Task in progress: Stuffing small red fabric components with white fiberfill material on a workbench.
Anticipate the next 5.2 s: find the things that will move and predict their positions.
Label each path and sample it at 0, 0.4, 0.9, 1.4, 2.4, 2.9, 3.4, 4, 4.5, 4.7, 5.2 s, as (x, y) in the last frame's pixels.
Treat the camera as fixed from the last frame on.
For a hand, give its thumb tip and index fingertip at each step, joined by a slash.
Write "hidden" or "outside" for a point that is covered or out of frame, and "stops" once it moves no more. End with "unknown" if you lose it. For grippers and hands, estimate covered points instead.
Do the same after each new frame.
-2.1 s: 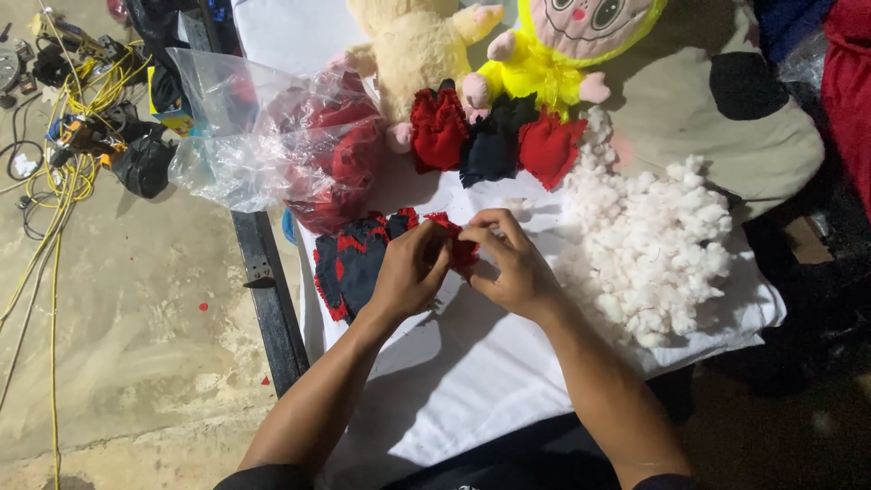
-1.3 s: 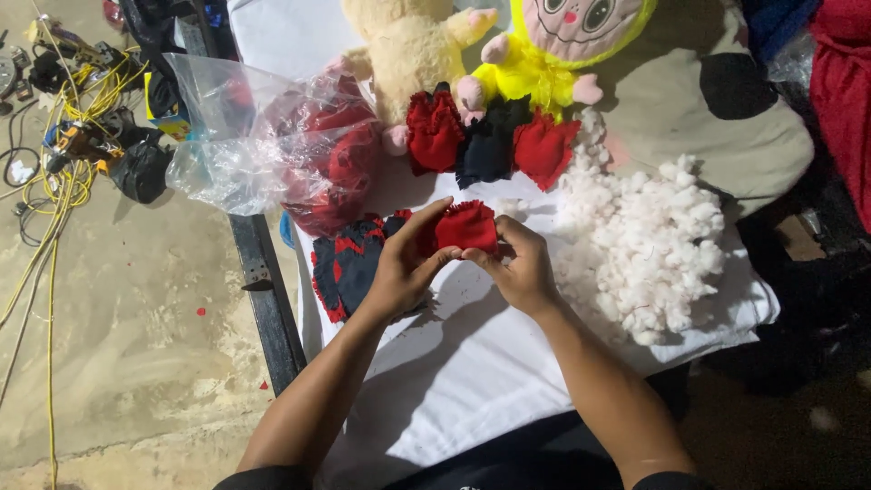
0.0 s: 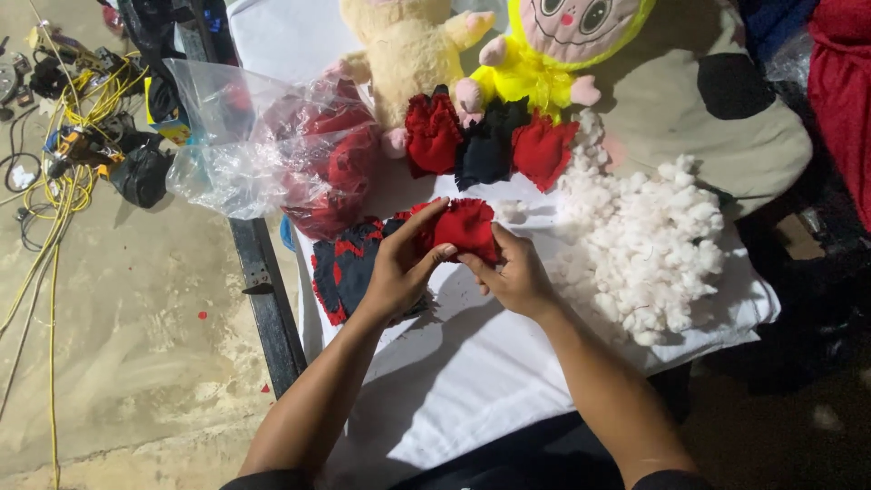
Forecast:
small red fabric pouch: (461, 229) (462, 237) (456, 247) (447, 245) (453, 250) (454, 249) (453, 250) (448, 247) (450, 246) (452, 248) (451, 256)
white fiberfill tuft: (510, 212) (510, 212) (510, 212) (510, 212) (505, 230) (512, 227) (522, 223) (464, 250) (469, 250) (473, 244) hidden
left hand: (457, 247)/(449, 200) (463, 250)/(454, 201) (447, 237)/(452, 234) (430, 225)/(440, 226) stops
right hand: (461, 256)/(478, 269) (471, 260)/(486, 278) (468, 268)/(478, 267) (515, 232)/(524, 196) (510, 230)/(504, 226) (542, 234)/(541, 188) (529, 230)/(509, 213) (467, 249)/(471, 243) (477, 260)/(478, 252) (477, 244)/(481, 237) (449, 280)/(460, 251)

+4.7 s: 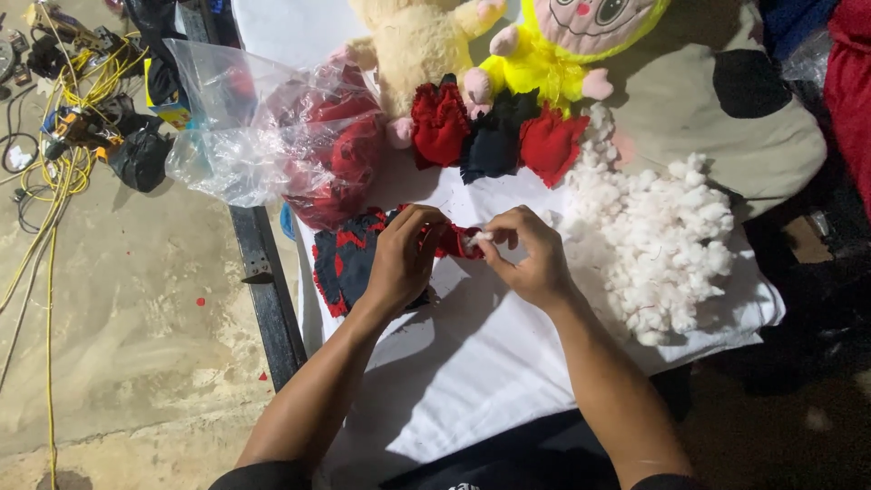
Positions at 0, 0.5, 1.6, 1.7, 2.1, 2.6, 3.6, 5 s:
small red fabric pouch: (456, 242) (455, 251) (452, 260) (452, 257) (459, 270) (458, 263) (455, 257) (457, 246)
left hand: (438, 227)/(445, 222) (437, 224)/(446, 223) (446, 238)/(458, 235) (438, 236)/(450, 231) (451, 248)/(469, 243) (438, 240)/(455, 238) (438, 238)/(452, 232) (446, 262)/(464, 229)
right hand: (481, 239)/(486, 231) (453, 275)/(464, 246) (471, 279)/(485, 291) (465, 280)/(480, 292) (468, 282)/(480, 288) (469, 285)/(489, 298) (451, 276)/(470, 279) (532, 241)/(524, 208)

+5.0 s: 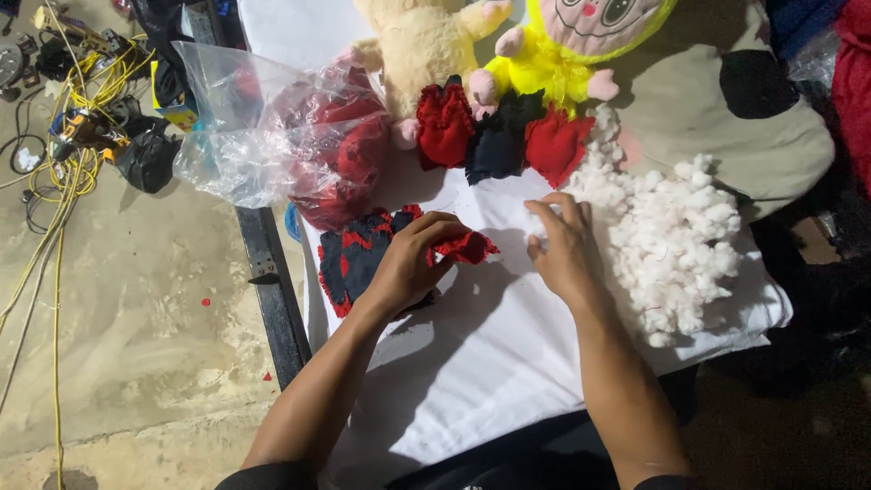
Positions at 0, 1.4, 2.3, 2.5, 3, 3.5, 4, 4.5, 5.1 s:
small red fabric pouch: (461, 246) (463, 238) (463, 242) (463, 243) (463, 241) (472, 246) (475, 224) (468, 220) (465, 214)
white fiberfill tuft: hidden (509, 228) (487, 241) (495, 238) hidden hidden hidden hidden hidden
left hand: (451, 261)/(469, 229) (453, 258)/(466, 217) (457, 260)/(467, 214) (459, 262)/(469, 219) (463, 261)/(470, 217) (474, 263)/(463, 211) (459, 233)/(455, 192) (461, 234)/(453, 192) (460, 236)/(449, 187)
right hand: (536, 242)/(529, 208) (519, 227)/(525, 227) (501, 241)/(491, 243) (494, 238)/(485, 230) (472, 259)/(487, 248) (480, 258)/(482, 269) (484, 249)/(500, 249) (480, 244)/(488, 240) (480, 245)/(494, 222)

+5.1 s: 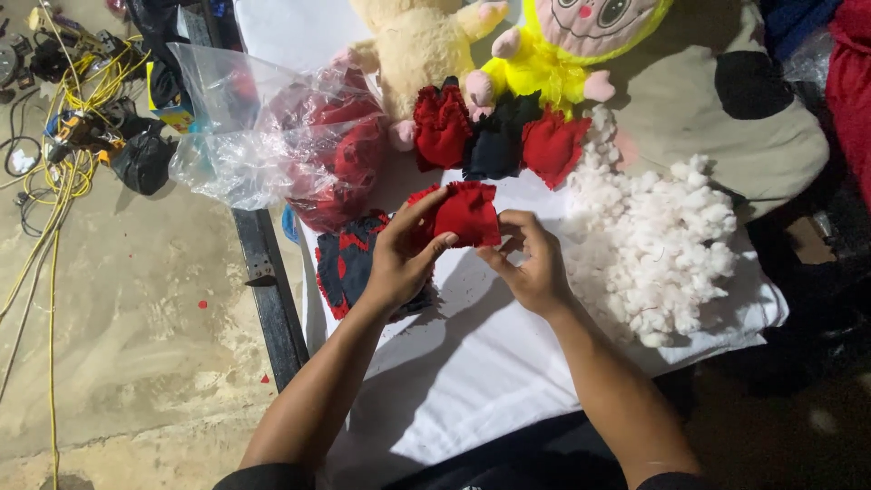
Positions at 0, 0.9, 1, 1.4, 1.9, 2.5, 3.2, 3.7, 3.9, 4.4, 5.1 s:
small red fabric pouch: (461, 215) (462, 219) (464, 220) (460, 220) (465, 233) (462, 228) (464, 236) (462, 230) (461, 232) (460, 240) (459, 250)
white fiberfill tuft: hidden hidden hidden hidden hidden hidden hidden (530, 218) (502, 224) (480, 239) hidden
left hand: (456, 238)/(445, 189) (456, 233)/(440, 182) (456, 234)/(443, 185) (457, 235)/(442, 186) (475, 274)/(463, 199) (450, 256)/(458, 210) (454, 260)/(454, 219) (454, 236)/(454, 223) (449, 236)/(453, 225) (450, 236)/(457, 227) (450, 237)/(457, 233)
right hand: (477, 247)/(491, 223) (477, 254)/(478, 271) (480, 254)/(483, 273) (477, 246)/(478, 266) (491, 240)/(487, 262) (541, 215)/(555, 195) (589, 206)/(594, 197) (519, 217)/(527, 209) (498, 225)/(512, 224) (475, 243)/(475, 233) (469, 261)/(482, 273)

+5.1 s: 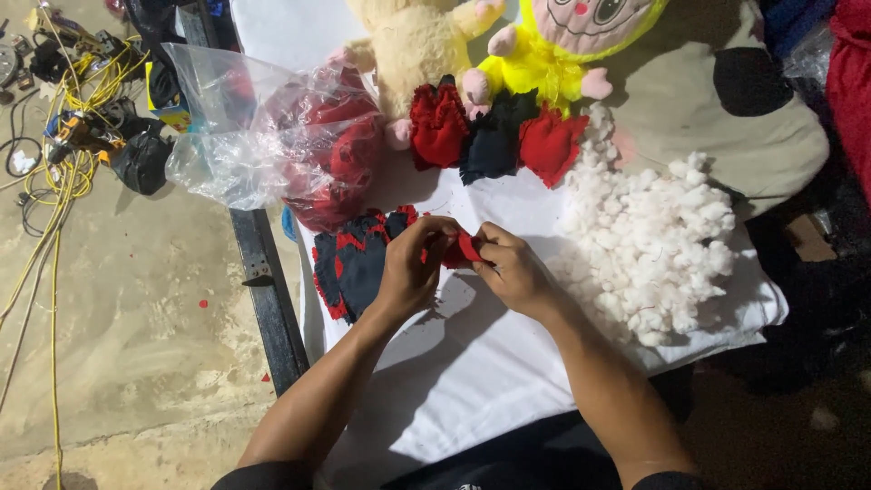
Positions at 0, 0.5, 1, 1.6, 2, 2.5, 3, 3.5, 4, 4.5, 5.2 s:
white fiberfill tuft: hidden hidden hidden hidden hidden hidden hidden hidden hidden (593, 116) (531, 194)
left hand: (447, 236)/(454, 232) (437, 235)/(448, 231) (441, 234)/(451, 234) (439, 235)/(447, 235) (441, 236)/(447, 235) (444, 241)/(456, 240) (441, 241)/(450, 236) (468, 288)/(457, 192) (462, 268)/(456, 232) (456, 261)/(454, 223) (447, 255)/(452, 219)
right hand: (467, 260)/(481, 272) (464, 261)/(474, 270) (465, 271)/(471, 277) (460, 280)/(480, 287) (454, 282)/(471, 291) (468, 287)/(484, 301) (474, 276)/(481, 290) (481, 265)/(482, 283) (486, 251)/(468, 234) (578, 156)/(574, 134) (516, 201)/(526, 193)

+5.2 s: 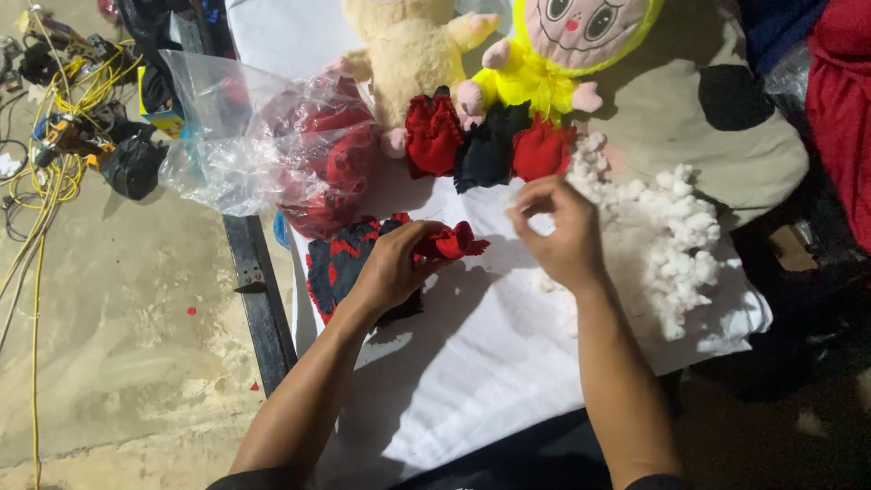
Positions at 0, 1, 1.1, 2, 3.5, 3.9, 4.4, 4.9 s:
left hand: (441, 263)/(446, 228) (460, 265)/(455, 224) (459, 265)/(449, 217) (449, 253)/(433, 212) (455, 261)/(447, 217) (451, 258)/(444, 215) stops
right hand: (509, 211)/(520, 204) (464, 265)/(476, 250) (461, 266)/(471, 237) (469, 251)/(476, 252) (477, 254)/(480, 248) (475, 256)/(483, 268) (475, 267)/(487, 273) (550, 210)/(572, 180)

